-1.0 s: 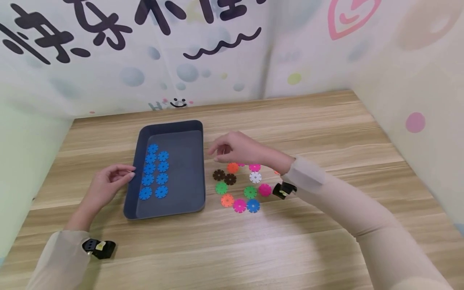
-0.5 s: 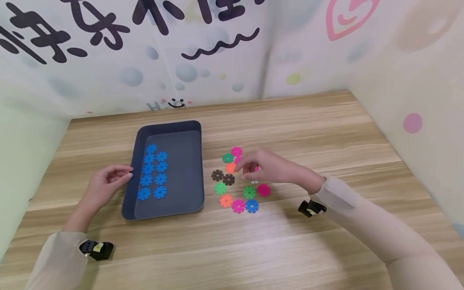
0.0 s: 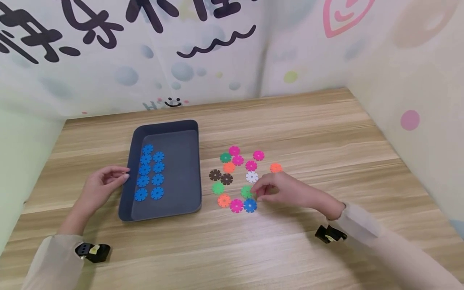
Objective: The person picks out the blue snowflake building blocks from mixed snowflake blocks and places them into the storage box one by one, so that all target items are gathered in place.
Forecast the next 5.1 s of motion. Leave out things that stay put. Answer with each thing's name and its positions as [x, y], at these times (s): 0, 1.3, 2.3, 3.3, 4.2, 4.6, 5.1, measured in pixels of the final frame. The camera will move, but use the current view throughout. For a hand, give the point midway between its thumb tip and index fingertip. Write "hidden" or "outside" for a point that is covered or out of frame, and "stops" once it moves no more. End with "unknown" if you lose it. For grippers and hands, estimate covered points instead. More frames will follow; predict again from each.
blue snowflake block: [250, 205] [250, 205] [250, 207] [250, 205] [231, 190] [215, 178] [192, 163]
right hand: [254, 198] [249, 207] [249, 208] [248, 205] [229, 188] [212, 175] [190, 159]

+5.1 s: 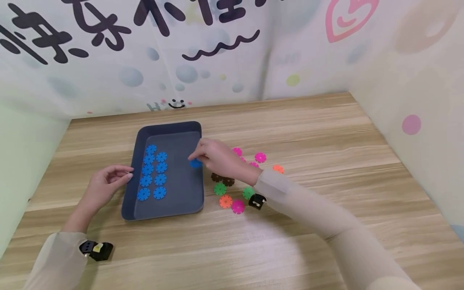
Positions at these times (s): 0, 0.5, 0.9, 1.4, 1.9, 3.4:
blue snowflake block: [195, 163] [175, 150] [171, 144] [166, 142] [165, 144] [162, 147]
right hand: [193, 159] [173, 145] [169, 138] [167, 137] [168, 140] [165, 139]

